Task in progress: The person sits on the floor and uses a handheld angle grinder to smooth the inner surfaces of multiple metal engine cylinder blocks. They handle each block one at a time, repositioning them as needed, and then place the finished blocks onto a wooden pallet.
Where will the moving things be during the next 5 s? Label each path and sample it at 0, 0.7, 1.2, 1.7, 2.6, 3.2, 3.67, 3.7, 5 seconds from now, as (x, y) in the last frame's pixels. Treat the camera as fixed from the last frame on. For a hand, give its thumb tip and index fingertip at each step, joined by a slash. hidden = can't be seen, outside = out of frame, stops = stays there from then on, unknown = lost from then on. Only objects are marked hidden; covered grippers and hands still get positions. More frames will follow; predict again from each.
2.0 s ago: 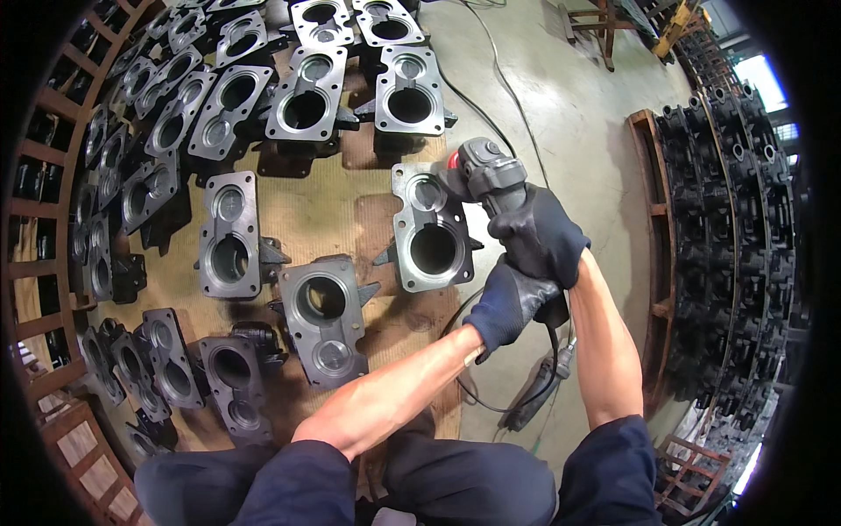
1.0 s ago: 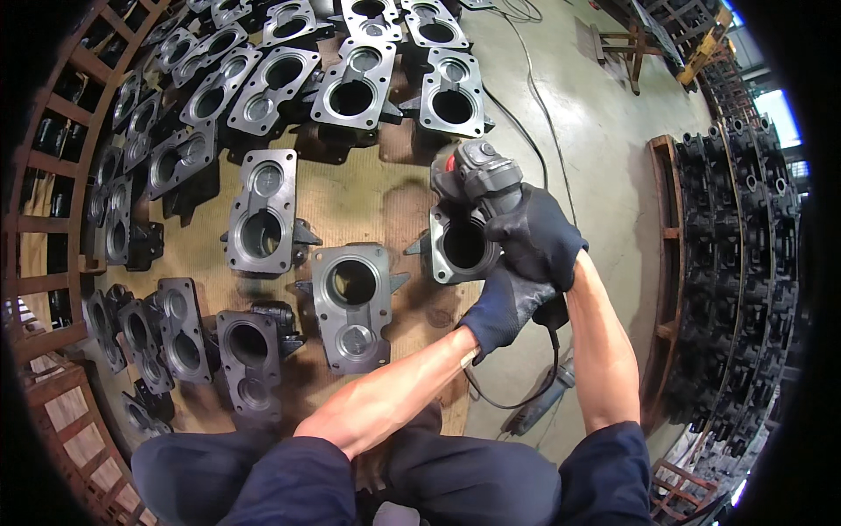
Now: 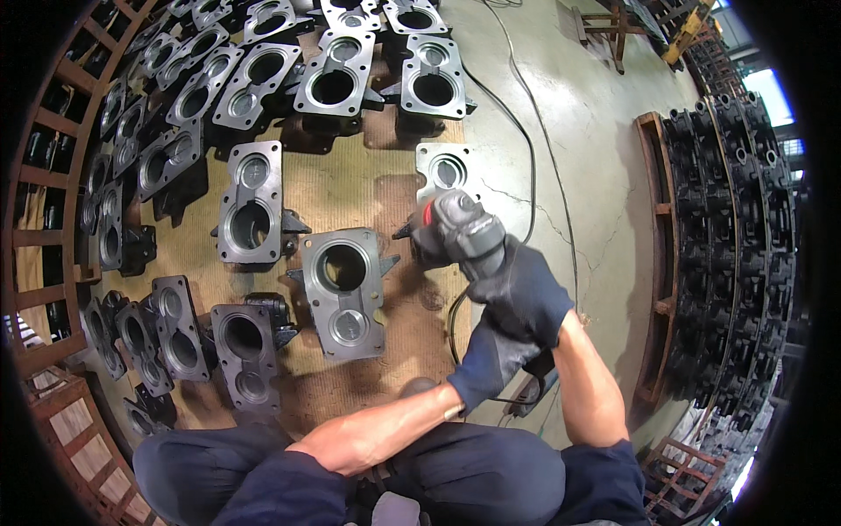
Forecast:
black angle grinder with red hub: (484, 260) (529, 210) (515, 194) (502, 273) (465, 288) (391, 268) (409, 258) (403, 260) (391, 284)
left hand: (542, 337)/(528, 293) (573, 291)/(568, 278) (560, 280)/(554, 263) (560, 346)/(548, 306) (519, 360)/(519, 330) (481, 327)/(483, 305) (491, 331)/(482, 290) (484, 328)/(479, 290) (485, 356)/(476, 321)
right hand: (474, 281)/(482, 255) (516, 234)/(524, 217) (503, 219)/(510, 207) (492, 300)/(502, 269) (457, 325)/(460, 291) (404, 302)/(408, 263) (405, 299)/(410, 260) (400, 300)/(405, 260) (383, 332)/(396, 285)

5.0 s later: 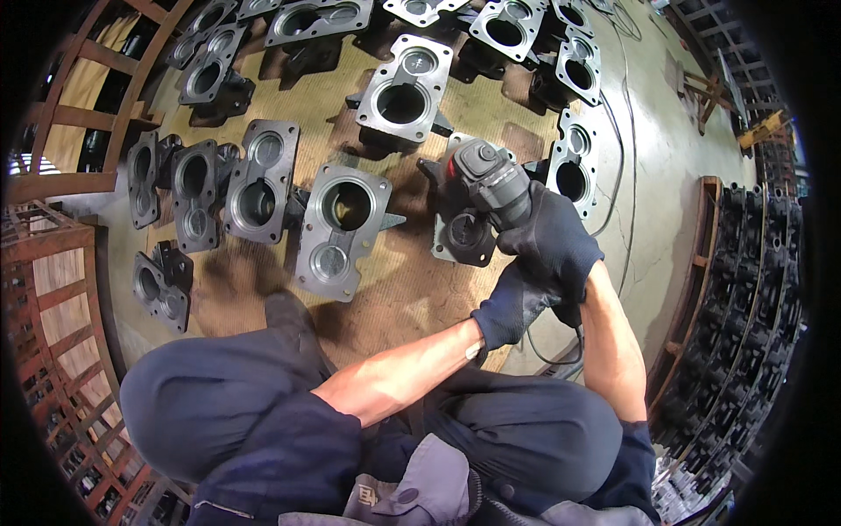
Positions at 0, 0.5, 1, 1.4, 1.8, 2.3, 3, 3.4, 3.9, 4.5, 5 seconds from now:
black angle grinder with red hub: (510, 208) (505, 210) (504, 256) (510, 250) (510, 255) (509, 270) (508, 264) (518, 220) (529, 293) (545, 223) (512, 187)
left hand: (566, 301)/(562, 270) (564, 299)/(562, 268) (554, 308)/(561, 287) (559, 311)/(566, 290) (548, 310)/(563, 299) (559, 324)/(572, 310) (553, 317)/(565, 302) (562, 284)/(571, 265) (559, 341)/(578, 335) (586, 307)/(585, 284) (564, 273)/(562, 252)
right hand: (501, 244)/(516, 210) (502, 249)/(512, 210) (506, 283)/(514, 242) (509, 278)/(516, 239) (516, 287)/(522, 252) (513, 301)/(521, 264) (515, 295)/(521, 257) (519, 257)/(526, 225) (529, 325)/(541, 292) (541, 252)/(546, 228) (511, 220)/(513, 194)

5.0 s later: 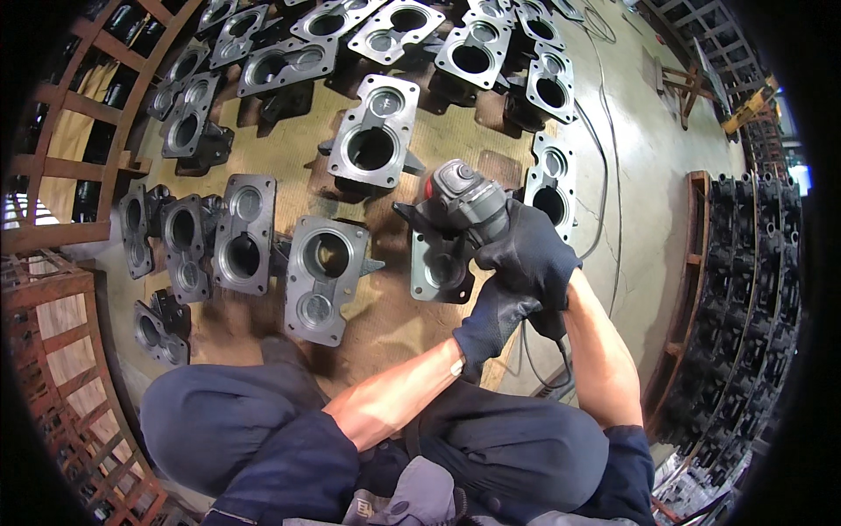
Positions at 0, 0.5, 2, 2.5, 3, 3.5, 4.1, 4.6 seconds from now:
black angle grinder with red hub: (489, 221) (528, 277) (514, 218) (484, 172) (476, 216) (474, 215) (476, 218) (432, 198)
left hand: (546, 300)/(544, 280) (558, 345)/(562, 322) (551, 312)/(543, 273) (554, 252)/(542, 227) (542, 283)/(535, 257) (529, 273)/(529, 253) (523, 282)/(530, 264) (512, 248)/(516, 230)
right hand: (488, 255)/(490, 228) (519, 306)/(523, 279) (497, 257)/(492, 223) (474, 205)/(474, 177) (461, 248)/(465, 218) (452, 242)/(452, 208) (440, 236)/(449, 202) (435, 223)/(439, 187)

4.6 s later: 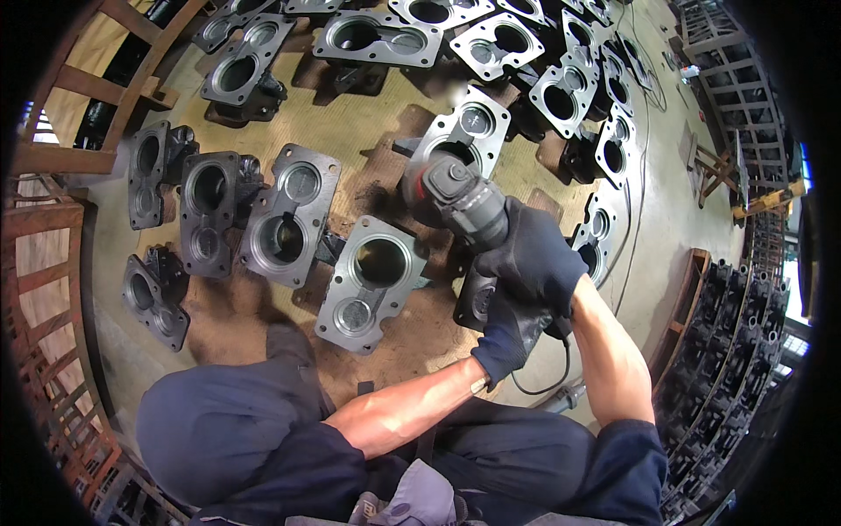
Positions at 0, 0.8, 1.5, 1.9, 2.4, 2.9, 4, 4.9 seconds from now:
black angle grinder with red hub: (485, 225) (492, 180) (500, 179) (541, 138) (523, 128) (536, 196) (532, 211) (530, 213)
left hand: (541, 289)/(547, 272) (545, 263)/(551, 247) (546, 245)/(552, 228) (595, 217)/(588, 208) (586, 202)/(577, 196) (583, 269)/(579, 248) (580, 293)/(577, 275) (575, 295)/(563, 268)
right hand: (494, 257)/(501, 221) (488, 211)/(496, 182) (495, 207)/(498, 180) (534, 166)/(537, 151) (520, 155)/(527, 147) (530, 222)/(530, 197) (522, 238)/(523, 220) (527, 245)/(521, 225)

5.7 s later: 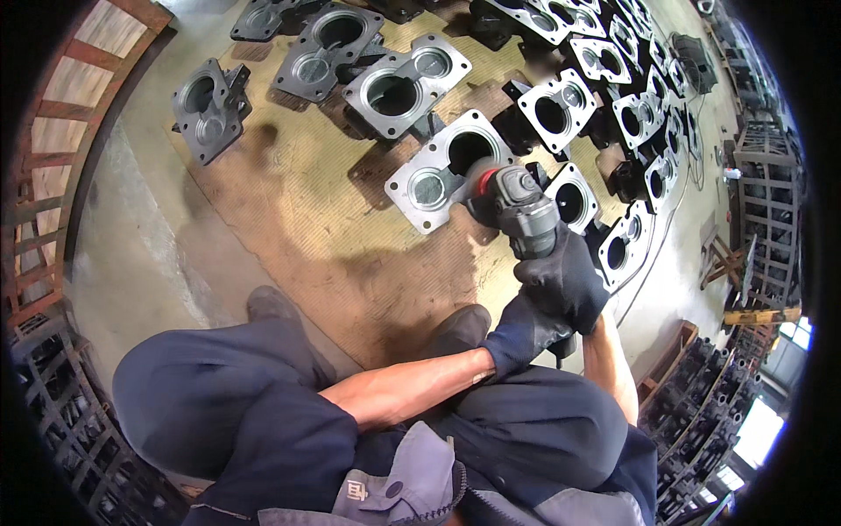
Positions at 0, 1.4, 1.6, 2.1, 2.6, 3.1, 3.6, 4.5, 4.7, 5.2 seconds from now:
black angle grinder with red hub: (534, 233) (494, 195) (520, 171) (507, 171) (501, 176) (522, 178) (495, 185) (556, 191) (564, 228) (558, 184)
left hand: (568, 329)/(569, 296) (555, 285)/(559, 256) (570, 267)/(570, 245) (567, 260)/(567, 250) (562, 271)/(563, 248) (578, 278)/(581, 253) (561, 257)/(564, 238) (598, 285)/(594, 268) (590, 313)/(591, 289) (591, 278)/(588, 265)
right hand: (525, 265)/(526, 248) (488, 230)/(496, 195) (508, 213)/(510, 179) (500, 210)/(503, 177) (493, 210)/(500, 183) (512, 213)/(521, 183) (495, 222)/(500, 189) (548, 224)/(548, 201) (552, 259)/(554, 235) (549, 214)/(547, 194)

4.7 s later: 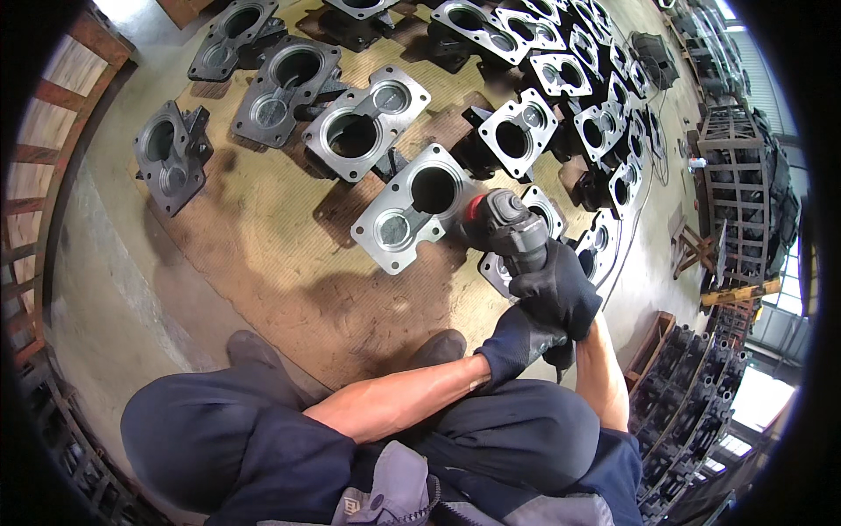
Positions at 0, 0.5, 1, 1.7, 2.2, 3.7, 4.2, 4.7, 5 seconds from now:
black angle grinder with red hub: (528, 251) (520, 209) (475, 299) (508, 199) (476, 153) (477, 193) (493, 165) (485, 173) (495, 175)
left hand: (561, 328)/(561, 304) (559, 298)/(555, 284) (523, 365)/(529, 339) (545, 276)/(539, 251) (538, 223)/(537, 202) (541, 285)/(528, 257) (549, 253)/(544, 229) (541, 252)/(532, 232) (546, 261)/(536, 241)
right hand: (518, 286)/(519, 261) (512, 241)/(510, 221) (476, 334)/(484, 299) (503, 242)/(499, 213) (479, 191)/(474, 177) (461, 231)/(463, 193) (477, 196)/(479, 170) (472, 203)/(472, 171) (478, 195)/(477, 169)

